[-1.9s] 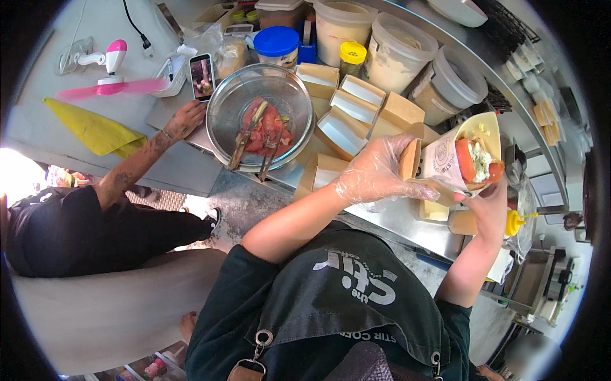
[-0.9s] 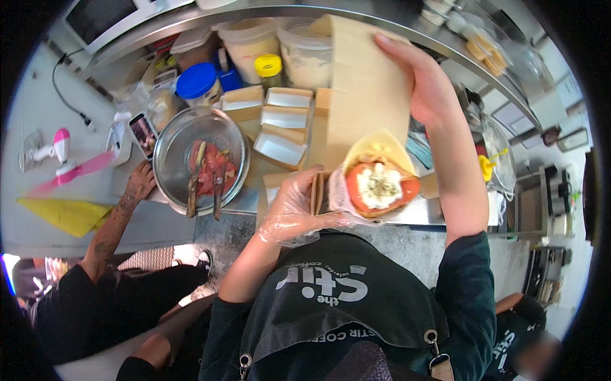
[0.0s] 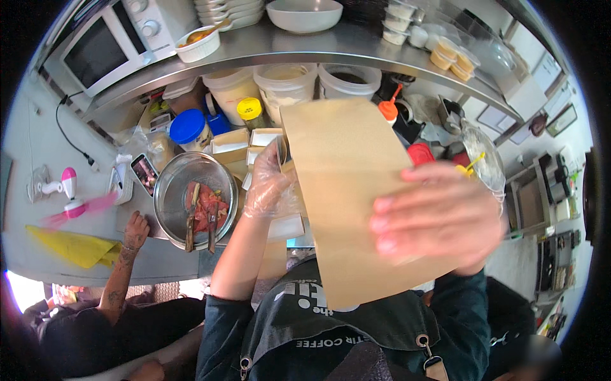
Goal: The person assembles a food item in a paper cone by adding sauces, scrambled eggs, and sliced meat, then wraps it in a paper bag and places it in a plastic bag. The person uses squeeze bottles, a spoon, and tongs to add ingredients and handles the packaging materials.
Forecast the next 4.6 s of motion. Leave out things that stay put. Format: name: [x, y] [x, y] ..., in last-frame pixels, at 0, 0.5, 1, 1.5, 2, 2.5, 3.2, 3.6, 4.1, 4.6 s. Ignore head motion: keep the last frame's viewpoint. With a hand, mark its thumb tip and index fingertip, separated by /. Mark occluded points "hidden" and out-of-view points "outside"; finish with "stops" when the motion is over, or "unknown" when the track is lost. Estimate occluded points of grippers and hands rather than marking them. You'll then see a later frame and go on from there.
tomato-topped sandwich in cardboard holder: [284, 152] [320, 105] [306, 71] [275, 88] [296, 111] [304, 108] [302, 123] [297, 112] [304, 113] [284, 112]
brown paper wrapping sheet: [358, 195] [382, 103] [367, 77] [318, 78] [341, 91] [350, 85] [341, 98] [351, 100] [352, 103] [299, 90]
left hand: [312, 168]/[305, 134] [338, 148]/[326, 99] [345, 135]/[334, 92] [316, 114]/[292, 90] [334, 132]/[309, 106] [340, 137]/[316, 106] [346, 140]/[317, 112] [344, 127]/[316, 102] [355, 131]/[331, 97] [290, 153]/[290, 135]
right hand: [398, 256]/[378, 244] [379, 197]/[367, 187] [381, 175]/[363, 157] [372, 158]/[365, 141] [370, 142]/[358, 131] [370, 154]/[354, 138] [371, 139]/[363, 133] [395, 134]/[389, 122] [379, 140]/[390, 136] [535, 180]/[532, 166]

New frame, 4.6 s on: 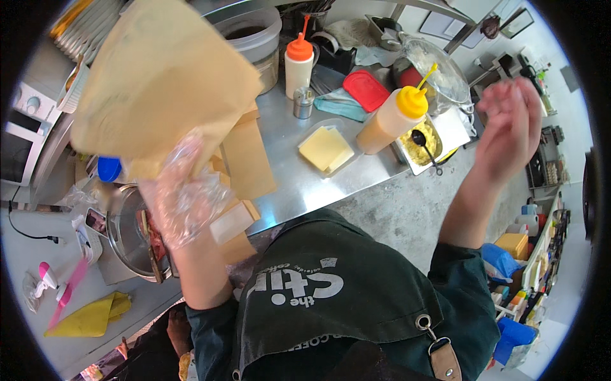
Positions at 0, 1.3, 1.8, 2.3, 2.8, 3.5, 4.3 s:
tomato-topped sandwich in cardboard holder: [158, 119] [185, 149] [165, 192] [188, 109] [218, 107] [365, 108] [546, 208]
brown paper wrapping sheet: [162, 86] [171, 139] [163, 116] [213, 48] [243, 36] [365, 45] [554, 190]
left hand: [182, 161]/[176, 139] [224, 211]/[190, 191] [246, 160]/[190, 136] [258, 100]/[207, 68] [281, 103]/[231, 75] [320, 139]/[274, 89] [511, 177]/[513, 155]
right hand: [517, 92]/[508, 74] [358, 59]/[358, 63] [370, 46]/[374, 51] [441, 85]/[427, 88] [278, 81]/[288, 110] [360, 115]/[349, 112] [532, 225]/[538, 224]

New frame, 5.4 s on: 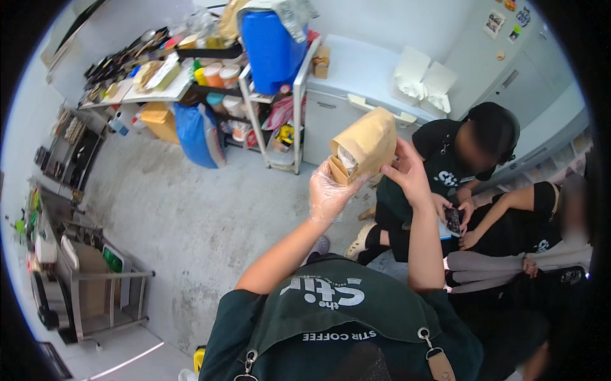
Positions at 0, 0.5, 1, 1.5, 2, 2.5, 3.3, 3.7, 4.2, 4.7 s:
tomato-topped sandwich in cardboard holder: [353, 154] [351, 75] [351, 66] [336, 63] [331, 63] [331, 63] hidden hidden hidden hidden
brown paper wrapping sheet: [368, 138] [359, 68] [354, 69] [336, 64] [330, 65] [330, 65] hidden hidden hidden hidden
left hand: [368, 177]/[352, 159] [359, 90]/[346, 82] [331, 90]/[306, 80] [328, 93]/[307, 81] unknown
right hand: [381, 167]/[385, 135] [367, 88]/[359, 76] [354, 83]/[361, 78] [328, 84]/[343, 78] [330, 90]/[344, 77] [378, 145]/[385, 134] [352, 321]/[360, 322] [371, 370]/[375, 374] outside outside

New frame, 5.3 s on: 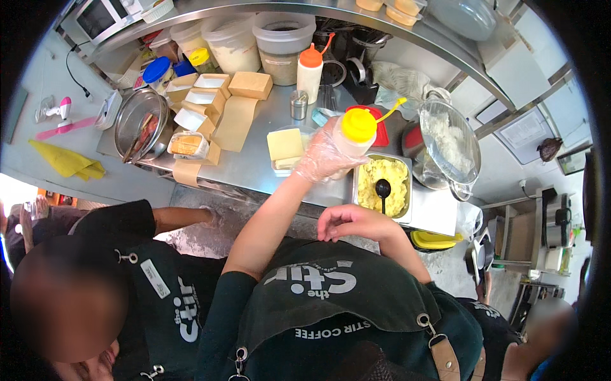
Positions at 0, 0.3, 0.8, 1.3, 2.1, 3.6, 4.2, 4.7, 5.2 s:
yellow-capped squeeze bottle of sauce: [349, 138] [318, 117] [319, 108] [285, 92] [205, 96] [176, 102] [199, 103] [270, 111] [249, 59]
open bread sandwich in cardboard holder: [189, 145] [189, 145] [189, 145] [195, 144] [201, 143] [206, 142] [208, 141] [190, 142] [189, 143]
left hand: [366, 162]/[351, 118] [352, 142]/[325, 102] [258, 142]/[234, 113] [189, 146]/[186, 142] [198, 154]/[201, 134] [203, 151]/[202, 127] [203, 151]/[206, 130] [193, 157]/[187, 125] [272, 79]/[257, 55]
right hand: [333, 233]/[322, 232] [372, 192]/[323, 190] [379, 100]/[355, 95] [333, 80]/[319, 74] [202, 74]/[236, 34] [179, 75]/[179, 57] [201, 73]/[212, 50] [307, 88]/[311, 81] [289, 93]/[260, 92]

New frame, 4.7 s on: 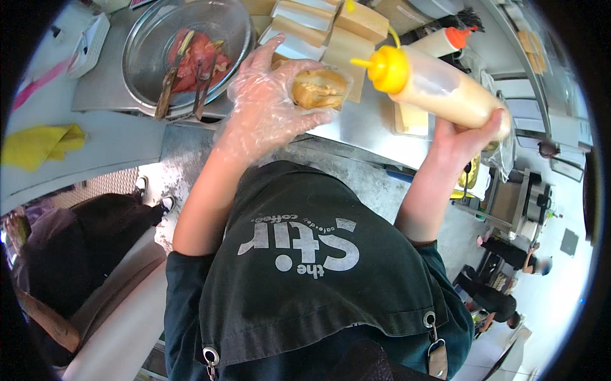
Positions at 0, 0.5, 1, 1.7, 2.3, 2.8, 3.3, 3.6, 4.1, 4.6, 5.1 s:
yellow-capped squeeze bottle of sauce: [439, 90] [450, 35] [433, 41] [424, 50] stops
wooden-handled knife: [172, 76] [172, 76] [172, 76] [168, 95] [412, 65] [351, 81] [375, 60] [366, 69] [373, 75] [349, 80] [367, 77]
left hand: [324, 114]/[319, 63] [468, 72]/[444, 24] [441, 62]/[409, 16] [212, 161]/[183, 164] [352, 118]/[271, 82] [336, 106]/[271, 83] [335, 104]/[272, 80] [335, 104]/[272, 79] stops
right hand: [502, 112]/[482, 85] [439, 68]/[409, 51] [459, 129]/[448, 120] [179, 80]/[170, 82] [408, 59]/[419, 49] [342, 96]/[353, 80] [375, 64]/[382, 53] [362, 76]/[363, 67] [385, 79]/[390, 75] [349, 93]/[354, 78] [395, 81]/[394, 69]

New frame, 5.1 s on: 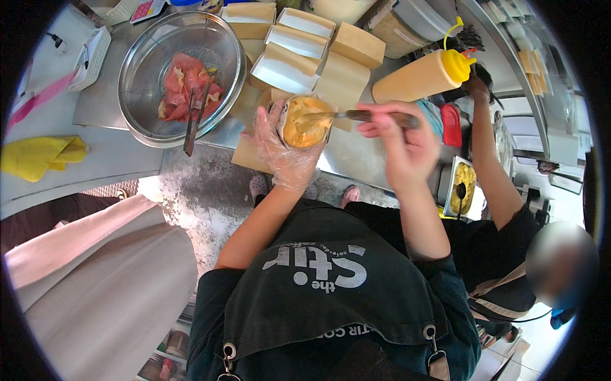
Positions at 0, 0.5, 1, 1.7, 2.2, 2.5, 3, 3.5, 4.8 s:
wooden-handled knife: [355, 115] [355, 119] [398, 128] [354, 31] [217, 83] [192, 99] stops
cheese slice: [406, 145] [406, 145] [406, 145] [406, 145] [406, 145] [406, 145] [406, 145] [409, 147] [381, 100]
left hand: [325, 132]/[261, 107] [322, 131]/[255, 107] [316, 125]/[252, 103] [324, 131]/[251, 102] [304, 144]/[253, 115] [323, 155]/[254, 135] [337, 172]/[301, 168] [388, 156]/[389, 131] [311, 140]/[299, 86]
right hand: [383, 120]/[384, 106] [369, 128]/[367, 119] [417, 139]/[417, 131] [382, 32]/[364, 14] [204, 102]/[206, 79] [441, 131]/[444, 121] [391, 134]/[387, 121] [392, 133]/[392, 119] [368, 100]/[378, 91]

